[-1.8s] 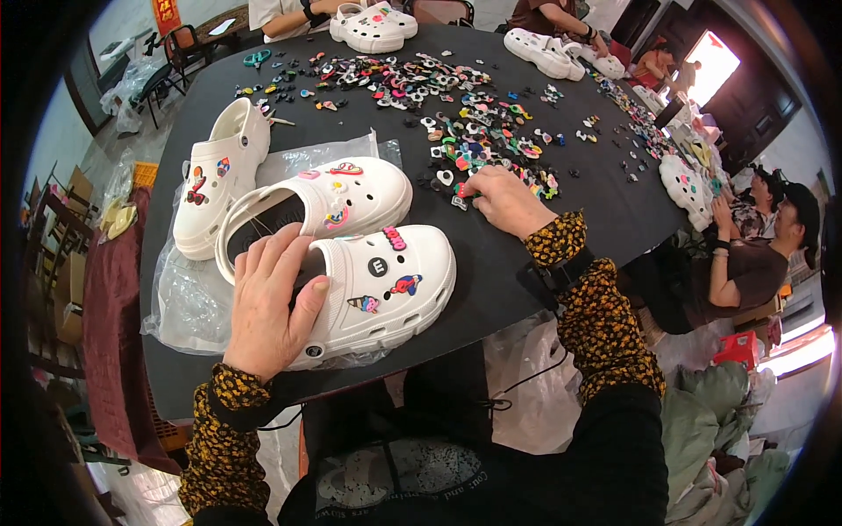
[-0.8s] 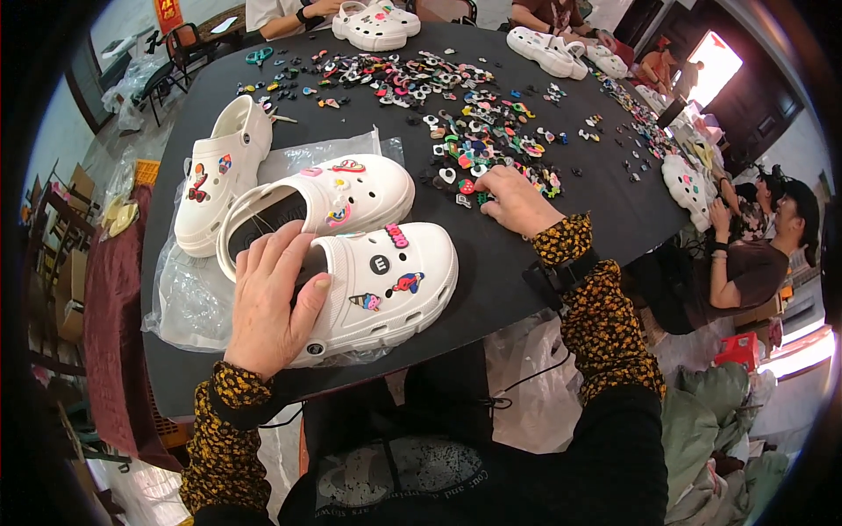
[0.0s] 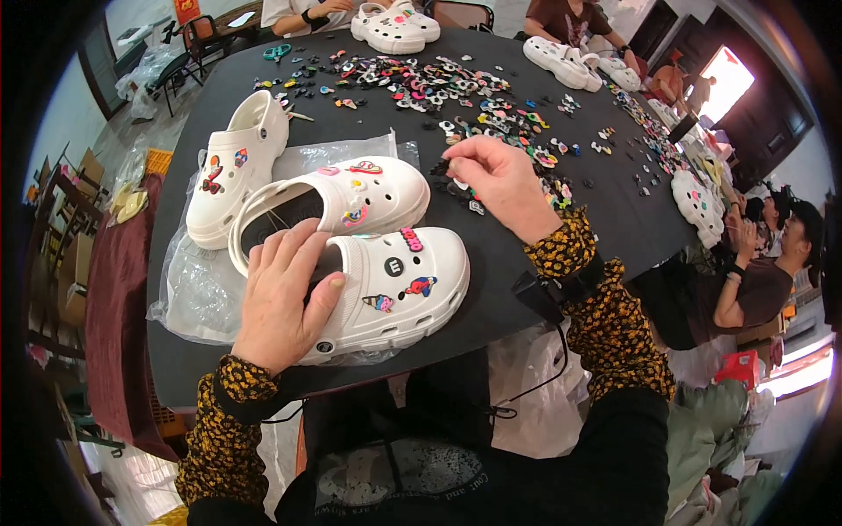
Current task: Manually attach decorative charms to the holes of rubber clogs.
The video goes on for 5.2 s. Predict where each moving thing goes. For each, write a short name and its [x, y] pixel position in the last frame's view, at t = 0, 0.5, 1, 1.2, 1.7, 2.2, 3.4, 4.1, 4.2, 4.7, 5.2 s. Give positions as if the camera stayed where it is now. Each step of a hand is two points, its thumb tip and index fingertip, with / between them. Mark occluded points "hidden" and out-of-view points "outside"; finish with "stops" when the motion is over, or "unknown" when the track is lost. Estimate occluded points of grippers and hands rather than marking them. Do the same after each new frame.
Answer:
green leaf-shaped charm: [443, 163] [394, 190] [398, 173] [387, 190] [388, 194] [382, 200] [387, 190] stops
right hand: [455, 163]/[447, 160] [416, 188]/[408, 183] [418, 173]/[415, 170] [409, 190]/[404, 183] [414, 204]/[404, 195] [423, 220]/[401, 206] [443, 201]/[414, 194] [448, 178]/[426, 171] stops

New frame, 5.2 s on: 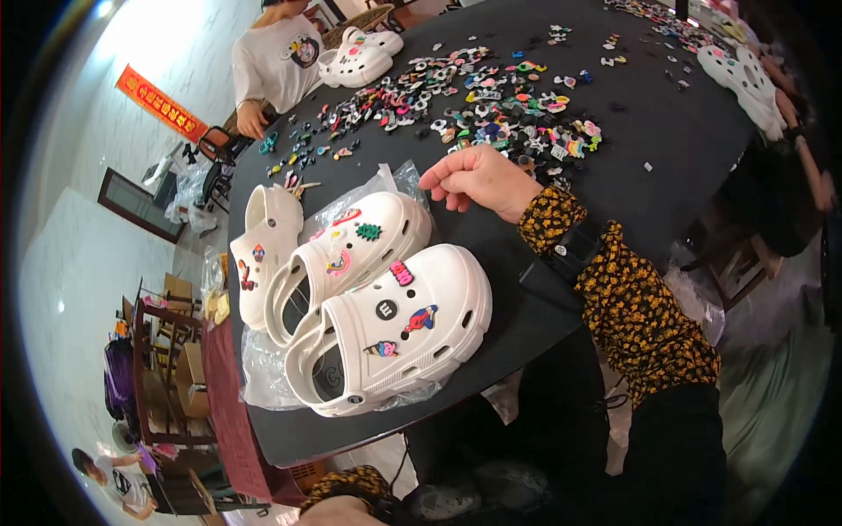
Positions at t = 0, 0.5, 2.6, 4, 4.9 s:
pair of white clogs with charms: [368, 292] [368, 292] [368, 292] [386, 294] [568, 33]
right hand: [444, 185]/[422, 187] [443, 190]/[421, 193] [445, 193]/[425, 198] [354, 309]/[339, 284] [570, 15]/[575, 9]

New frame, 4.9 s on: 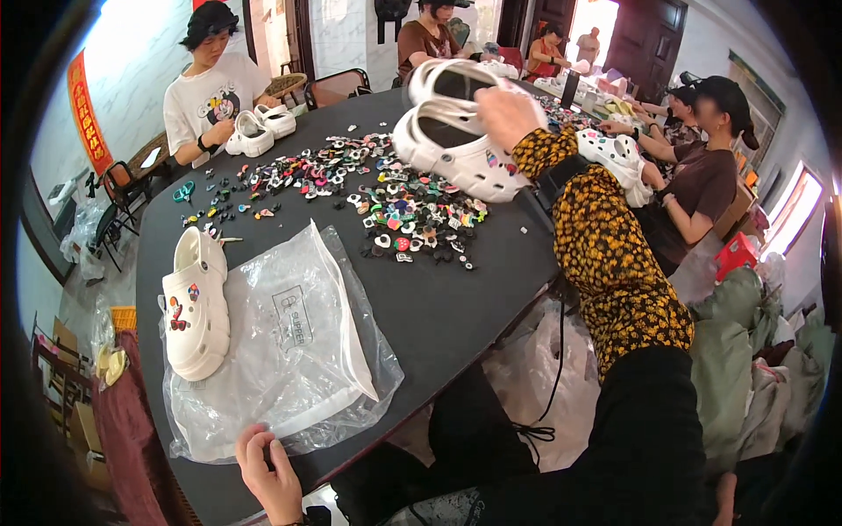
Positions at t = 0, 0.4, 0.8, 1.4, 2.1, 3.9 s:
pair of white clogs with charms: [471, 128] [497, 138] stops
large translucent plastic sack: [546, 381] [546, 381] [546, 381] [539, 384] [530, 414] [515, 423]
left hand: [271, 444]/[268, 437] [272, 444]/[266, 435] [273, 448]/[265, 438] [378, 409]/[371, 393] [401, 369]/[382, 353] unknown
right hand: [481, 116]/[486, 112] [505, 183]/[507, 180] [582, 263]/[581, 258] [570, 356]/[569, 353] [467, 435]/[462, 433] [511, 445]/[512, 448]

